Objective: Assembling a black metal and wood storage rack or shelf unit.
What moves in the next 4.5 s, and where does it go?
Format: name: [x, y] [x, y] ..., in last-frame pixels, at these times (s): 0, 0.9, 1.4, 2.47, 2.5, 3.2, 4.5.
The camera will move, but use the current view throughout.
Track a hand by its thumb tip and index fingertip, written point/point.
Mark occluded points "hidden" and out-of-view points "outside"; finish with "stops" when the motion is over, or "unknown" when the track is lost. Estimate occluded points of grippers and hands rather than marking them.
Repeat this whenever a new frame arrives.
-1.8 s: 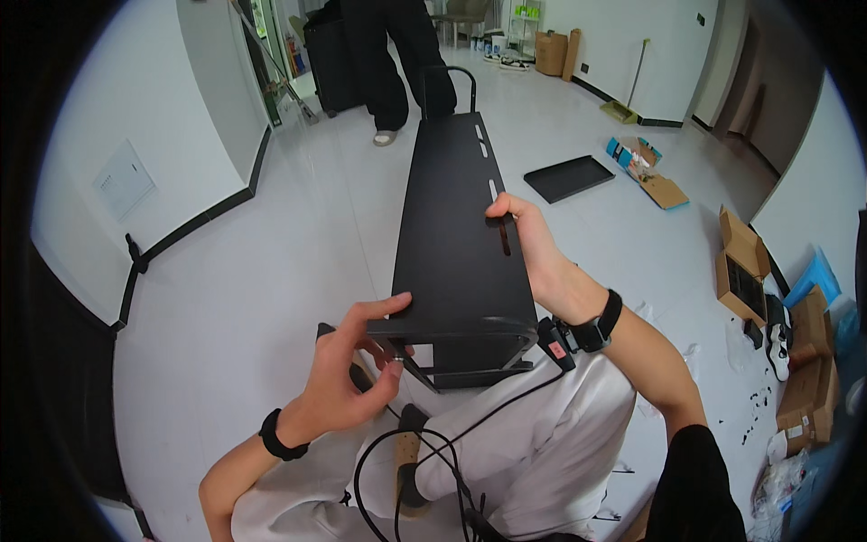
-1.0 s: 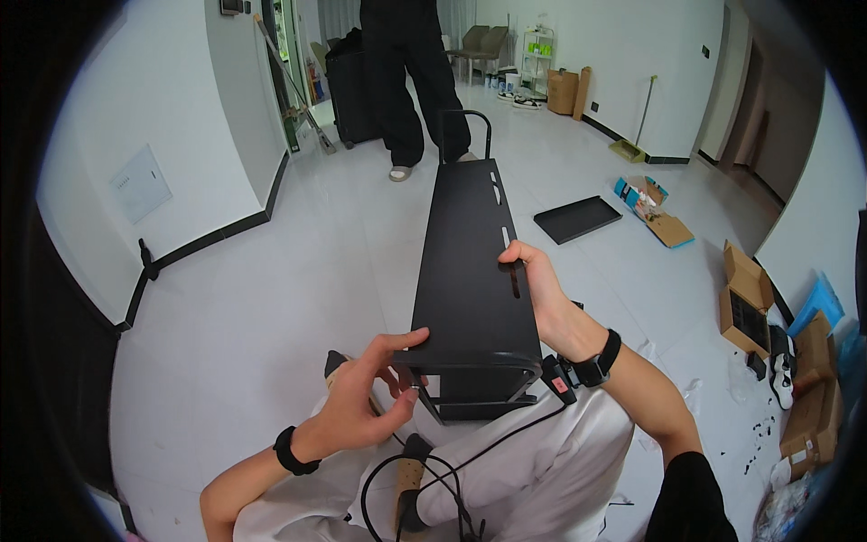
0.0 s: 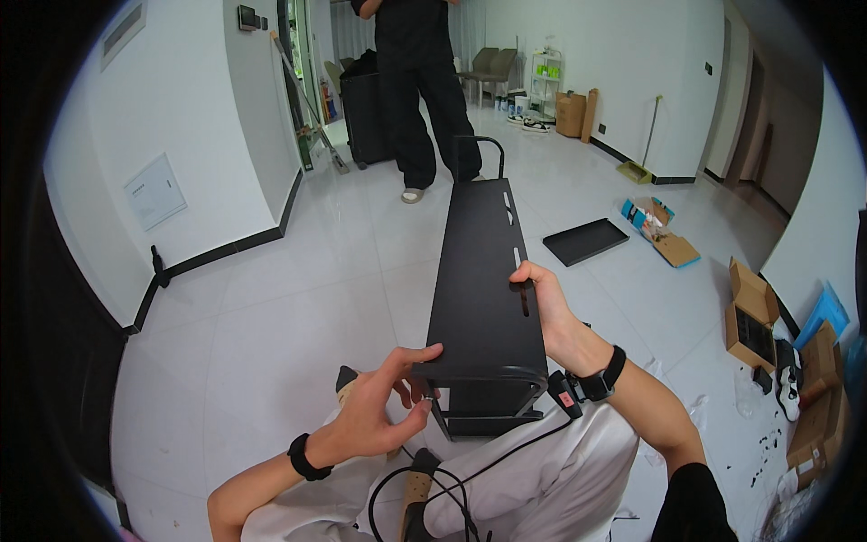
black metal rack frame with base shelf: [485, 405] [482, 406] [481, 418] [485, 418] [484, 417] [485, 415] [516, 404]
long black slotted shelf tray: [485, 278] [478, 286] [478, 287] [475, 300] [476, 298] [478, 290] [482, 315]
left hand: [423, 406]/[438, 348] [420, 403]/[432, 352] [419, 406]/[440, 349] [417, 413]/[443, 354] [418, 412]/[442, 354] [417, 411]/[442, 354] [406, 406]/[418, 344]
right hand: [514, 274]/[494, 283] [510, 285]/[494, 285] [505, 292]/[487, 294] [508, 294]/[487, 298] [507, 295]/[486, 299] [511, 289]/[487, 291] [500, 281]/[491, 292]

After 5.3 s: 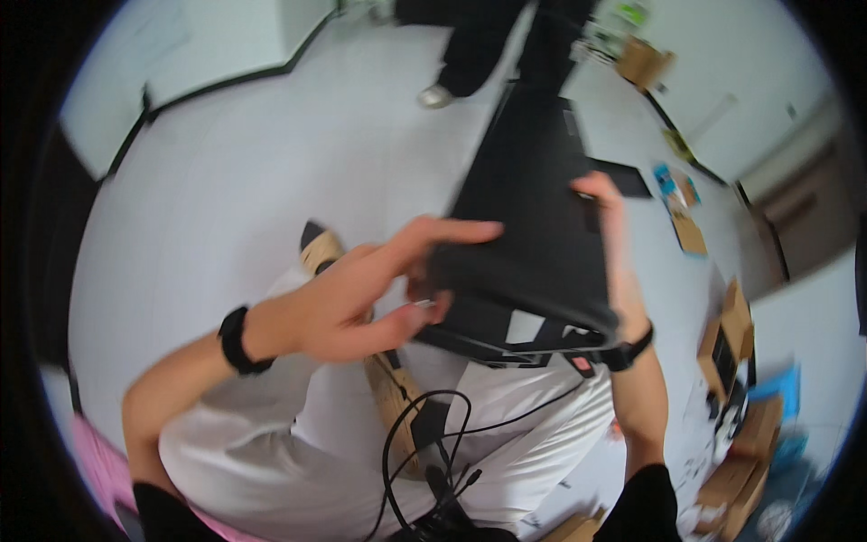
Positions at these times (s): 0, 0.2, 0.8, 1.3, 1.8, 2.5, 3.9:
black metal rack frame with base shelf: [488, 332] [468, 327] [455, 333] [467, 321] [478, 328] [485, 324] [489, 266]
long black slotted shelf tray: [526, 203] [524, 187] [511, 173] [533, 172] [538, 168] [533, 174] [555, 126]
left hand: [433, 315]/[469, 231] [430, 317]/[495, 230] [432, 316]/[495, 234] [432, 316]/[483, 237] [432, 317]/[481, 235] [422, 311]/[477, 235] [425, 306]/[456, 280]
right hand: [580, 177]/[574, 184] [596, 177]/[569, 183] [593, 187]/[571, 178] [587, 187]/[547, 178] [583, 186]/[542, 180] [584, 185]/[543, 179] [569, 283]/[553, 277]

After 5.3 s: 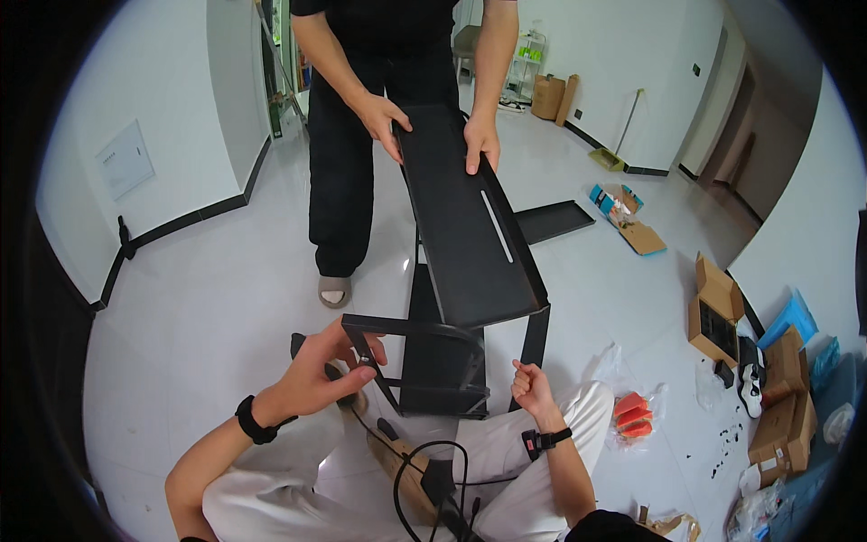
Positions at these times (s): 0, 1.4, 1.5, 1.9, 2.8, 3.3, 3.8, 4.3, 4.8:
black metal rack frame with base shelf: [440, 346] [445, 351] [444, 354] [443, 357] [457, 347] [458, 343] [457, 345] [457, 332] [463, 336]
left hand: [371, 372]/[379, 336] [367, 362]/[377, 365] [367, 361]/[379, 364] [367, 364]/[379, 366] [351, 354]/[364, 361] [353, 352]/[364, 357] [353, 350]/[365, 359] [358, 351]/[366, 360] [226, 288]/[245, 306]
right hand: [523, 367]/[516, 364] [489, 357]/[486, 359] [490, 355]/[486, 358] [489, 357]/[487, 360] [471, 396]/[489, 409] [468, 407]/[494, 406] [464, 407]/[487, 408] [466, 399]/[486, 404] [485, 366]/[479, 374]

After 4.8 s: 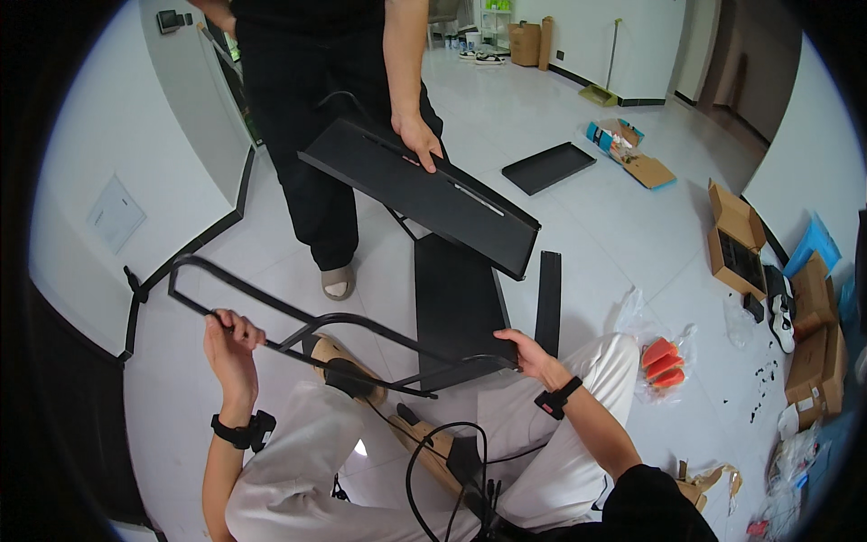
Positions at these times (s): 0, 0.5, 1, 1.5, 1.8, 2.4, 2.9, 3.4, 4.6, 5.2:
black metal rack frame with base shelf: [458, 309] [464, 340] [399, 348] [370, 323] [370, 325] [400, 315] [398, 308] [386, 364] [404, 298] [402, 296]
left hand: [208, 315]/[231, 326] [208, 338]/[218, 346] [229, 367]/[236, 359] [239, 363]/[245, 357] [243, 370]/[249, 365] [250, 377]/[256, 374] [253, 384]/[257, 382] [253, 398]/[258, 398] [259, 401]/[264, 405] [254, 394]/[259, 400]
right hand: [494, 334]/[490, 343] [472, 330]/[478, 357] [388, 281]/[383, 331] [332, 288]/[337, 336] [314, 293]/[334, 333] [290, 322]/[316, 358] [281, 293]/[312, 343] [301, 299]/[376, 332] [266, 309]/[344, 324] [298, 308]/[341, 335]

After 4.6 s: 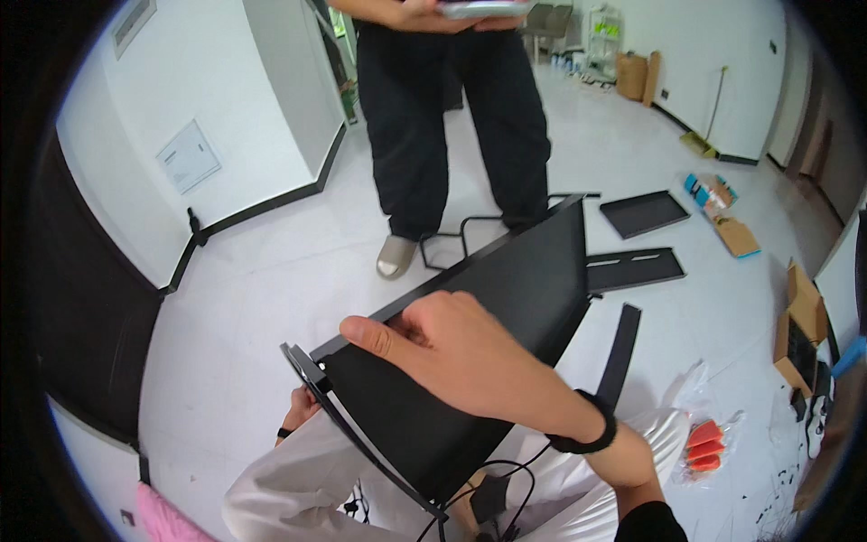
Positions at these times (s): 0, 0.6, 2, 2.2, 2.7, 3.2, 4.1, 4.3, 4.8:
black metal rack frame with base shelf: [488, 325] [484, 320] [547, 366] [557, 369] [560, 359] [535, 345] [528, 325] [520, 328] [500, 332]
left hand: [298, 379]/[302, 385] [295, 371]/[299, 378] [263, 333]/[271, 347] [255, 321]/[266, 338] [250, 271]/[266, 299] [285, 248]/[302, 273] [367, 226]/[385, 260] [362, 272]/[382, 302] [316, 327]/[337, 338]
right hand: [348, 331]/[436, 364] [387, 338]/[428, 373] [558, 375]/[556, 408] [577, 394]/[575, 410] [587, 421]/[572, 447] [534, 413]/[532, 442] [547, 375]/[565, 389] [538, 380]/[558, 394] [600, 307]/[599, 317]

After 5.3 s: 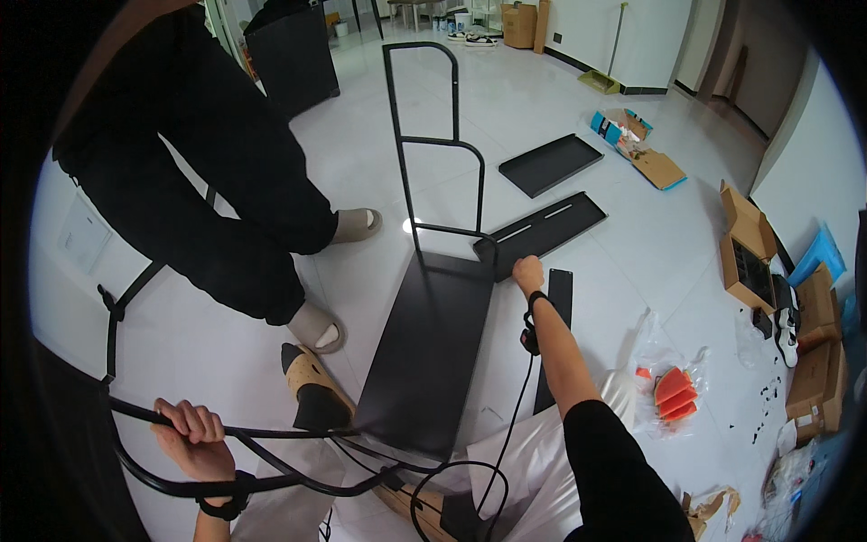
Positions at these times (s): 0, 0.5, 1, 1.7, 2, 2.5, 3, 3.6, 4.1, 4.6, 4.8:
black metal rack frame with base shelf: [427, 350] [441, 366] [441, 363] [421, 388] [424, 401] [426, 389] [432, 376] [437, 353] [443, 353] [440, 350] hidden
long black slotted shelf tray: [542, 234] [540, 238] [557, 251] [573, 260] stops
left hand: [159, 424]/[186, 429] [150, 407]/[176, 417] [143, 398]/[169, 409] [157, 400]/[193, 405] [164, 410]/[202, 407] [163, 409]/[209, 408] [167, 416]/[211, 416] [167, 422]/[208, 425] stops
right hand: [519, 261]/[525, 266] [540, 269]/[545, 273] [567, 269]/[569, 276] [582, 298]/[575, 304] [551, 310]/[541, 320] [451, 404]/[449, 411] [441, 414]/[441, 419] [437, 413]/[438, 419] stops

